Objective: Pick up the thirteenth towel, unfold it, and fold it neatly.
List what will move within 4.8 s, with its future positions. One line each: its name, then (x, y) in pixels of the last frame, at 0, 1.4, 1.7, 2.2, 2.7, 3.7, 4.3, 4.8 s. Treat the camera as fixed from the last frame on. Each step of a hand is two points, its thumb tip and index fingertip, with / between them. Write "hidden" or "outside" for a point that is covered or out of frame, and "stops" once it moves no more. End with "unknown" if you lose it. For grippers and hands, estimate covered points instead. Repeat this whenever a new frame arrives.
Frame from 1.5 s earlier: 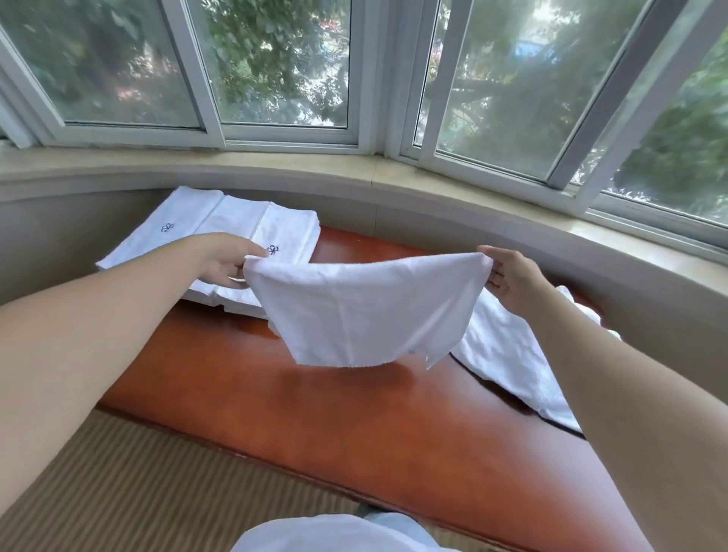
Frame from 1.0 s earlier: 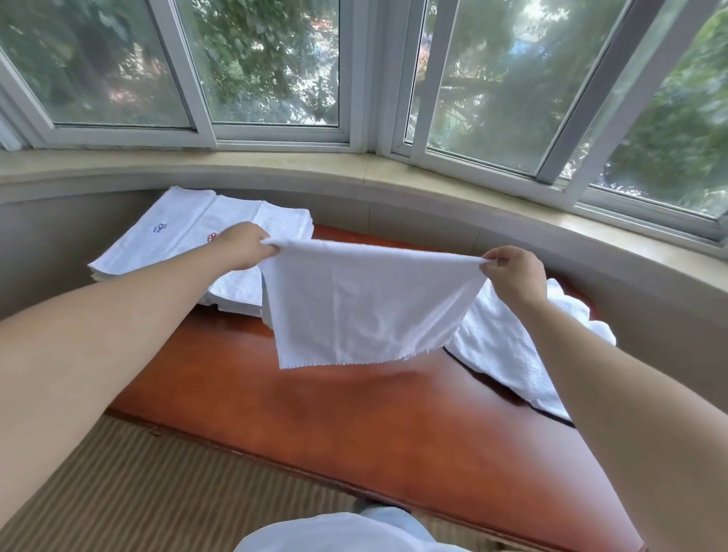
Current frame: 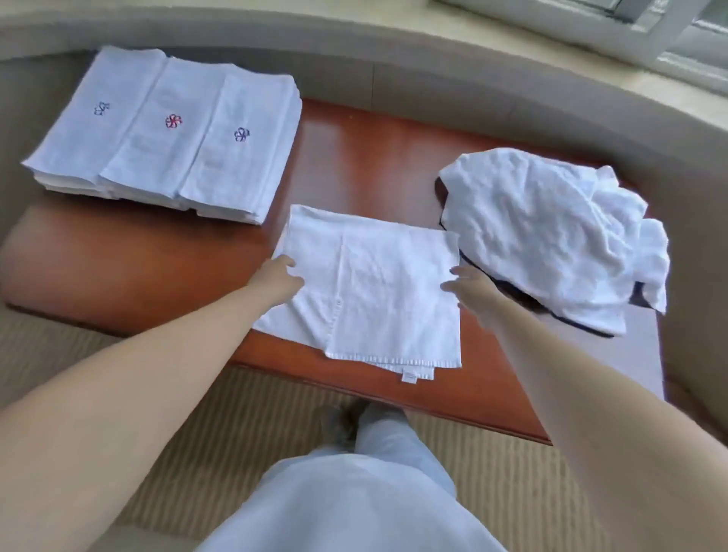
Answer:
white towel with red flower emblem: (370, 290) (365, 258) (356, 275) (355, 285) (357, 283) (362, 288) (364, 322) (359, 184)
left hand: (301, 279)/(291, 261) (275, 160)/(280, 149) (254, 279)/(249, 258) (251, 314)/(248, 320) (263, 312)/(257, 316) (264, 332)/(260, 335) (257, 378)/(257, 381) (208, 124)/(214, 121)
right hand: (443, 288)/(451, 273) (493, 222)/(494, 223) (437, 329)/(437, 332) (427, 372)/(435, 378) (423, 369)/(424, 372) (444, 370)/(443, 366) (469, 388)/(464, 390) (511, 129)/(507, 129)

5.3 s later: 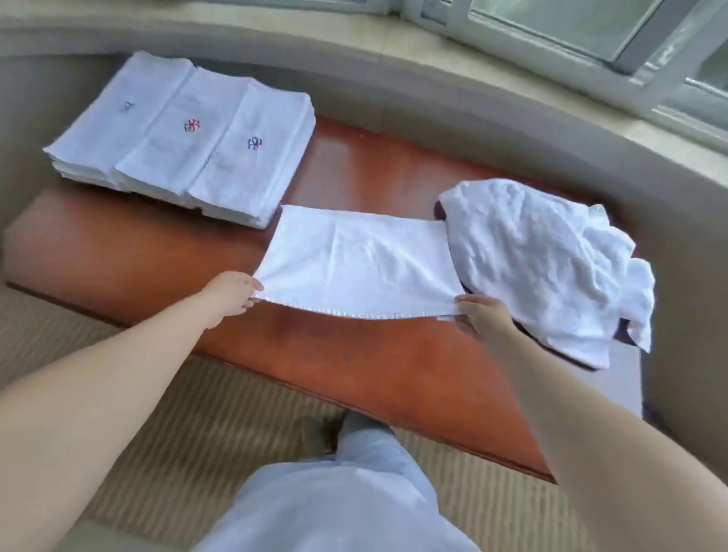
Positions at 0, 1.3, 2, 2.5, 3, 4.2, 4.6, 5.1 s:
white towel with red flower emblem: (362, 265) (365, 282) (363, 284) (363, 286) (364, 281) (379, 269) (364, 243) (255, 226)
left hand: (247, 286)/(261, 292) (278, 244)/(281, 250) (349, 279)/(347, 261) (322, 286)/(322, 263) (340, 279)/(334, 259) (427, 237)/(438, 239) (364, 186)/(372, 192) (200, 148)/(203, 149)
right hand: (460, 312)/(455, 304) (451, 262)/(450, 272) (381, 280)/(388, 261) (412, 287)/(418, 266) (423, 289)/(426, 275) (454, 293)/(452, 288) (436, 222)/(426, 216) (314, 169)/(295, 159)

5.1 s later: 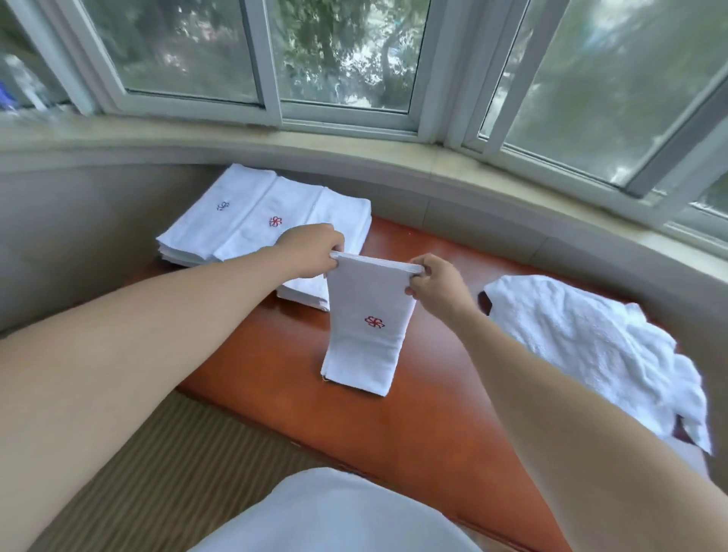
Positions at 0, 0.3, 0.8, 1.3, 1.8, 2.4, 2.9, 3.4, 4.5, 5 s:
white towel with red flower emblem: (370, 322) (303, 313) (229, 283) (197, 229) (215, 187) (237, 185) (265, 205) (277, 231) stops
left hand: (332, 261)/(335, 261) (258, 244)/(252, 243) (166, 210)/(166, 210) (129, 149)/(142, 152) (182, 120)/(187, 120) (224, 127)/(231, 127) (259, 156)/(264, 156) (274, 208)/(282, 198) (209, 278)/(222, 264) (286, 368)/(303, 337)
right hand: (421, 280)/(407, 272) (357, 259)/(338, 251) (274, 219)/(253, 215) (241, 175)/(226, 167) (256, 146)/(243, 136) (276, 144)/(270, 135) (304, 170)/(302, 165) (296, 209)/(307, 201) (238, 301)/(250, 286) (304, 388)/(327, 369)

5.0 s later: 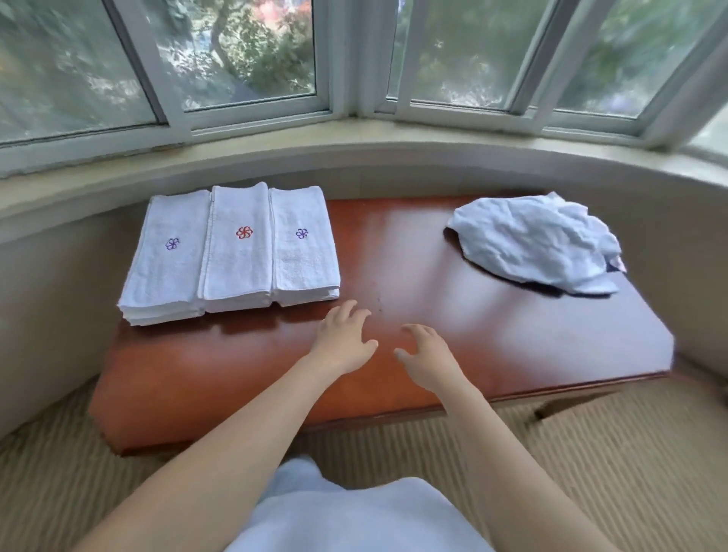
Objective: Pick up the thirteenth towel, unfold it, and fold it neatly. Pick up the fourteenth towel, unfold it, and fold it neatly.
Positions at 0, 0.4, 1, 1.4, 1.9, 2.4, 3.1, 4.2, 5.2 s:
white towel with purple flower emblem: (526, 239) (526, 239) (526, 239) (526, 239) (526, 239) (506, 220) (493, 262) (466, 317) (461, 286)
left hand: (376, 340)/(368, 311) (475, 343)/(468, 315) (488, 275)/(478, 262) (509, 256)/(498, 249) (546, 239)/(532, 236) (555, 221)/(530, 225) (483, 290)/(480, 291) (448, 342)/(446, 342) (466, 261)/(472, 272)
right hand: (399, 348)/(402, 326) (507, 360)/(515, 339) (528, 284)/(530, 272) (540, 264)/(538, 256) (577, 232)/(573, 226) (552, 241)/(549, 241) (546, 317)/(536, 312) (514, 325)/(505, 314) (503, 244)/(501, 244)

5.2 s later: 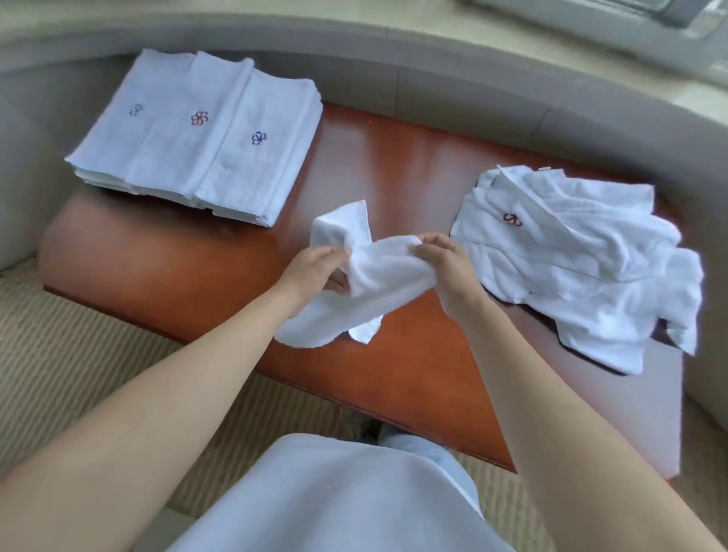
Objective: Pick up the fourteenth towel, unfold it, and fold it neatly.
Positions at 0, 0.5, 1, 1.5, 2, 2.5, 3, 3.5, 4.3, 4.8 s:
white towel with purple flower emblem: (358, 279) (413, 311) (414, 306) (412, 243) (396, 305) (397, 271) (387, 178) (376, 289) (372, 268) (372, 265)
left hand: (348, 253)/(353, 271) (357, 300)/(346, 289) (382, 281)/(375, 285) (333, 171)/(333, 167) (291, 302)/(299, 303) (277, 232)/(290, 227) (236, 118)/(248, 111) (240, 294)/(244, 288) (289, 317)/(284, 300) (292, 318)/(286, 320)
right hand: (412, 251)/(413, 250) (483, 361)/(482, 362) (473, 341)/(471, 349) (532, 231)/(532, 235) (481, 348)/(477, 352) (508, 250)/(525, 251) (549, 136)/(547, 104) (526, 292)/(515, 283) (430, 335)/(435, 326) (443, 326)/(451, 325)

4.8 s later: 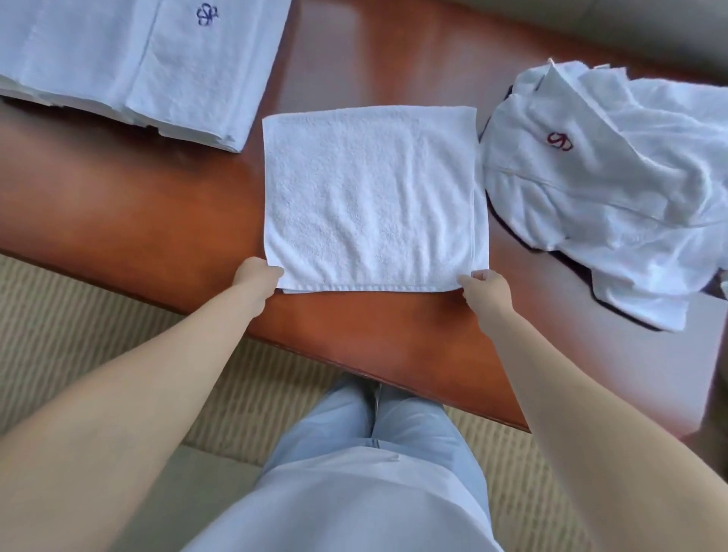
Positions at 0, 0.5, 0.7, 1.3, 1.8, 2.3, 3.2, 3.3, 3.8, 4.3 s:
white towel with purple flower emblem: (373, 201) (386, 196) (381, 199) (378, 197) (379, 213) (390, 215) (396, 312) (400, 319) (410, 310) (396, 269)
left hand: (277, 272)/(271, 272) (283, 240)/(281, 237) (292, 278)/(287, 274) (296, 277)/(281, 283) (272, 288)/(274, 282) (207, 155)/(202, 154) (299, 393)/(305, 390) (305, 404)/(303, 397) (286, 340)/(288, 353) (279, 246)/(272, 261)
right hand: (461, 279)/(469, 277) (501, 213)/(509, 218) (484, 266)/(484, 271) (479, 262)/(483, 265) (493, 287)/(496, 289) (586, 158)/(590, 152) (514, 386)/(505, 382) (513, 397)/(507, 389) (550, 322)/(558, 339) (507, 219)/(503, 232)

